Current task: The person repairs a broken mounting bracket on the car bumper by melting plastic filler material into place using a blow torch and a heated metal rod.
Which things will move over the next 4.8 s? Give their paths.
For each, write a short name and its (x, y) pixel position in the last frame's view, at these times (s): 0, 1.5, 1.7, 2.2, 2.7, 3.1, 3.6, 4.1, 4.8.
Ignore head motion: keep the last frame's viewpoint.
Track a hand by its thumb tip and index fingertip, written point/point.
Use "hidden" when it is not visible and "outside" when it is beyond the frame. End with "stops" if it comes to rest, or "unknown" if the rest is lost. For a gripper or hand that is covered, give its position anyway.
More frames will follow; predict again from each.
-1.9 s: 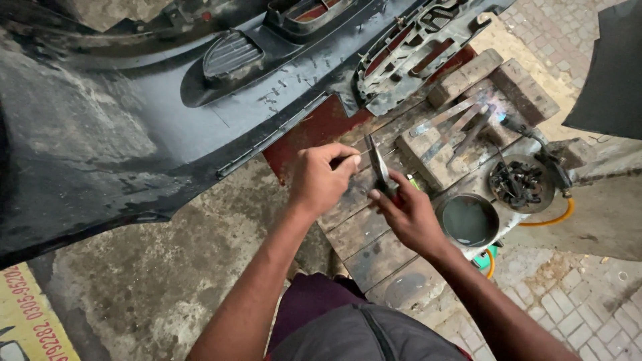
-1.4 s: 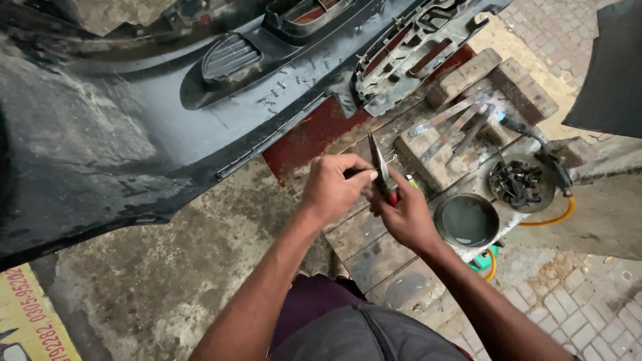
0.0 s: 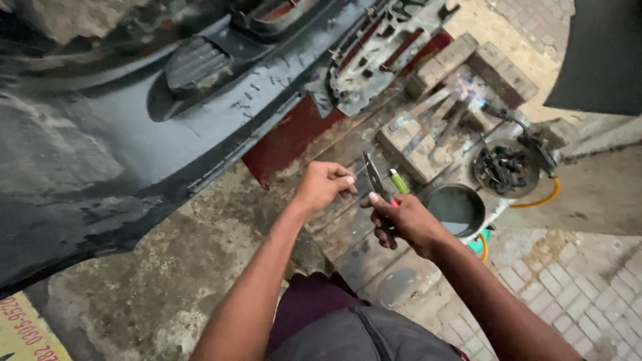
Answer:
red-handled needle-nose pliers: (378, 191) (366, 202) (364, 188) (356, 183) (356, 182) (349, 188) (349, 194) (349, 173) (348, 184)
small piece of metal wire: (360, 170) (339, 164) (327, 158) (326, 155) (328, 153) (330, 150) (330, 144) (320, 145) (320, 158)
left hand: (353, 179)/(355, 175) (333, 168)/(331, 162) (317, 165)/(319, 164) (311, 164)/(314, 168) (317, 160)/(318, 162) (319, 154)/(321, 159) (320, 151)/(323, 153) (313, 155)/(312, 160) (311, 169)/(312, 169)
right hand: (371, 199)/(379, 214) (376, 195)/(355, 224) (347, 187)/(344, 221) (343, 198)/(350, 176) (343, 195)/(349, 179) (352, 189)/(343, 229) (362, 193)/(335, 218) (344, 189)/(353, 156) (334, 202)/(340, 179)

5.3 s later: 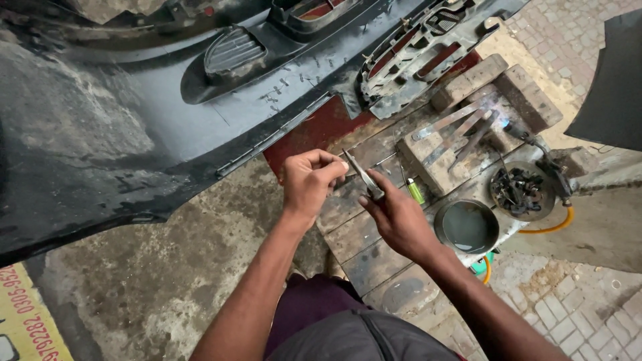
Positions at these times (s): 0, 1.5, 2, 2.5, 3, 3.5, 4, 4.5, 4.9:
red-handled needle-nose pliers: (372, 188) (346, 165) (355, 137) (413, 150) (428, 147) (438, 149) (442, 156) (442, 159) (448, 141)
small piece of metal wire: (347, 159) (324, 132) (342, 97) (407, 103) (427, 99) (440, 102) (449, 107) (454, 110) (441, 90)
left hand: (344, 167)/(345, 166) (320, 135)/(320, 139) (335, 98)/(336, 103) (402, 103)/(401, 107) (425, 97)/(423, 102) (439, 101)/(437, 103) (450, 104)/(446, 108) (454, 112)/(456, 116) (433, 96)/(436, 98)
right hand: (361, 201)/(365, 172) (334, 177)/(339, 156) (339, 145)/(351, 137) (399, 160)/(409, 150) (417, 150)/(419, 152) (427, 150)/(429, 153) (431, 165)/(438, 165) (434, 171)/(447, 168) (436, 151)/(453, 137)

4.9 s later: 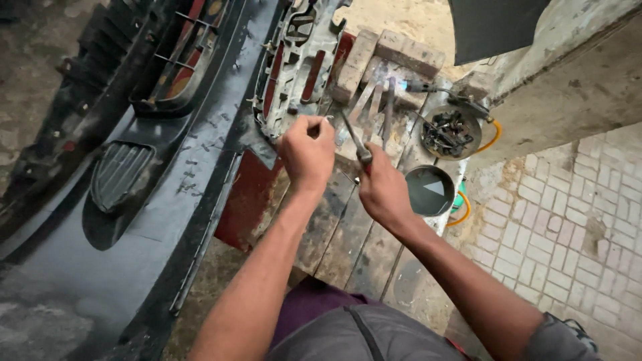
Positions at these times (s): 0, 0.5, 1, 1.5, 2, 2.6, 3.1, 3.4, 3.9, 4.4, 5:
red-handled needle-nose pliers: (362, 152) (347, 168) (345, 172) (380, 146) (419, 103) (417, 91) (410, 84) (413, 82) (413, 89) stops
small piece of metal wire: (328, 118) (321, 123) (318, 129) (355, 122) (375, 104) (393, 88) stops
left hand: (324, 127)/(328, 127) (318, 129)/(319, 129) (316, 135)/(316, 134) (243, 172)/(232, 163) (218, 243)/(201, 238) (212, 248)/(200, 237) (221, 265)/(233, 267) (197, 278)/(205, 274) (191, 276)/(204, 274) (188, 286)/(192, 279) (187, 287)/(194, 282)
right hand: (357, 168)/(364, 146) (339, 177)/(346, 160) (336, 181)/(342, 170) (371, 162)/(382, 145) (411, 111)/(421, 114) (413, 96)/(425, 101) (409, 77)/(431, 85) (414, 77)/(426, 79) (414, 81)/(434, 90) (411, 84)/(429, 101) (413, 83)/(432, 95)

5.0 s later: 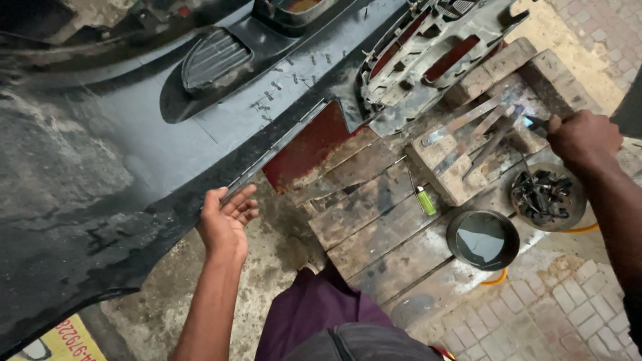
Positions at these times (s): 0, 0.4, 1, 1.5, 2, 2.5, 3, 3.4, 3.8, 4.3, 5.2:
left hand: (226, 192)/(232, 191) (226, 191)/(240, 188) (227, 191)/(242, 189) (228, 192)/(246, 189) (228, 192)/(247, 190) (229, 193)/(240, 190) (228, 193)/(243, 190) stops

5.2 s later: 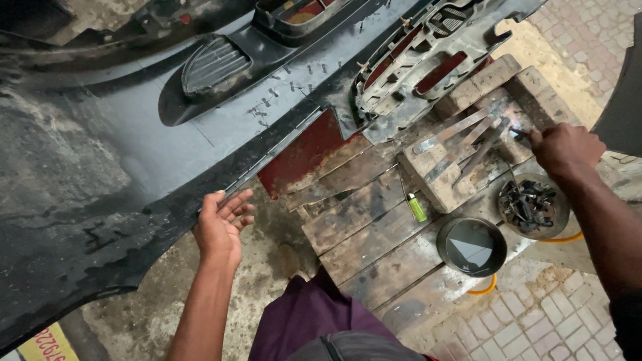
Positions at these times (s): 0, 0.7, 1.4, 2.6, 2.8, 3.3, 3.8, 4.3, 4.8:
red-handled needle-nose pliers: (529, 135) (529, 136) (533, 134) (535, 138) (560, 123) (369, 124) (230, 127) (211, 135) (201, 138)
small piece of metal wire: (508, 127) (508, 128) (511, 127) (510, 129) (472, 134) (358, 149) (198, 171) (204, 187) (201, 189)
dark grey car bumper: (178, 137) (178, 138) (176, 139) (168, 139) (161, 143) (158, 144) (163, 136) (174, 140) (173, 142)
left hand: (223, 194)/(240, 191) (224, 194)/(232, 191) (223, 194)/(240, 192) (220, 192)/(229, 187) (200, 194)/(232, 193) (189, 195)/(204, 187) (205, 200)/(226, 193) (228, 213)/(232, 201) (221, 215)/(231, 204)
right hand: (525, 131)/(538, 159) (525, 131)/(539, 156) (535, 128)/(545, 152) (538, 134)/(548, 154) (565, 120)/(575, 129) (394, 113)/(389, 117) (220, 114)/(233, 116) (199, 124)/(215, 121) (188, 129)/(203, 124)

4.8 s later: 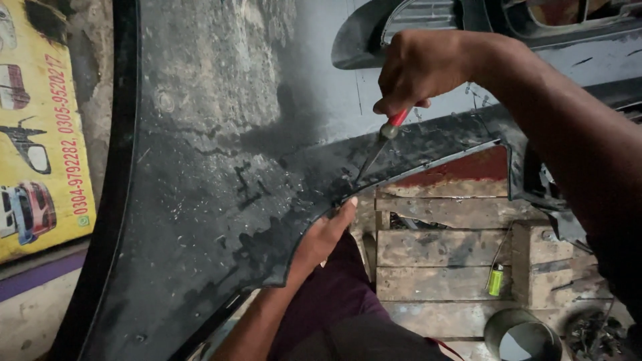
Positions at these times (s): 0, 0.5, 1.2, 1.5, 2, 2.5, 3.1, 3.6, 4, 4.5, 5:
red-handled needle-nose pliers: (388, 130) (382, 135) (375, 140) (372, 141) (373, 142) (374, 141) (375, 145) (371, 150) (372, 135) (373, 123) (374, 122)
small piece of metal wire: (353, 185) (350, 189) (349, 191) (349, 193) (349, 193) (350, 193) (351, 195) (348, 195) (343, 182) (341, 176) (338, 175)
left hand: (343, 208)/(343, 189) (354, 205)/(353, 181) (354, 208)/(343, 179) (355, 205)/(355, 186) (353, 206)/(347, 179) (353, 204)/(359, 200) (350, 205)/(354, 195) (351, 203)/(350, 181) (342, 190)/(345, 184) (340, 184)/(342, 196) (339, 186)/(340, 200)
right hand: (382, 112)/(401, 117) (375, 117)/(396, 121) (366, 123)/(373, 123) (363, 123)/(391, 124) (362, 124)/(399, 123) (363, 126)/(397, 127) (364, 127)/(392, 132) (368, 150)/(382, 139) (382, 143)/(378, 128) (394, 110)/(365, 119) (396, 119)/(371, 115)

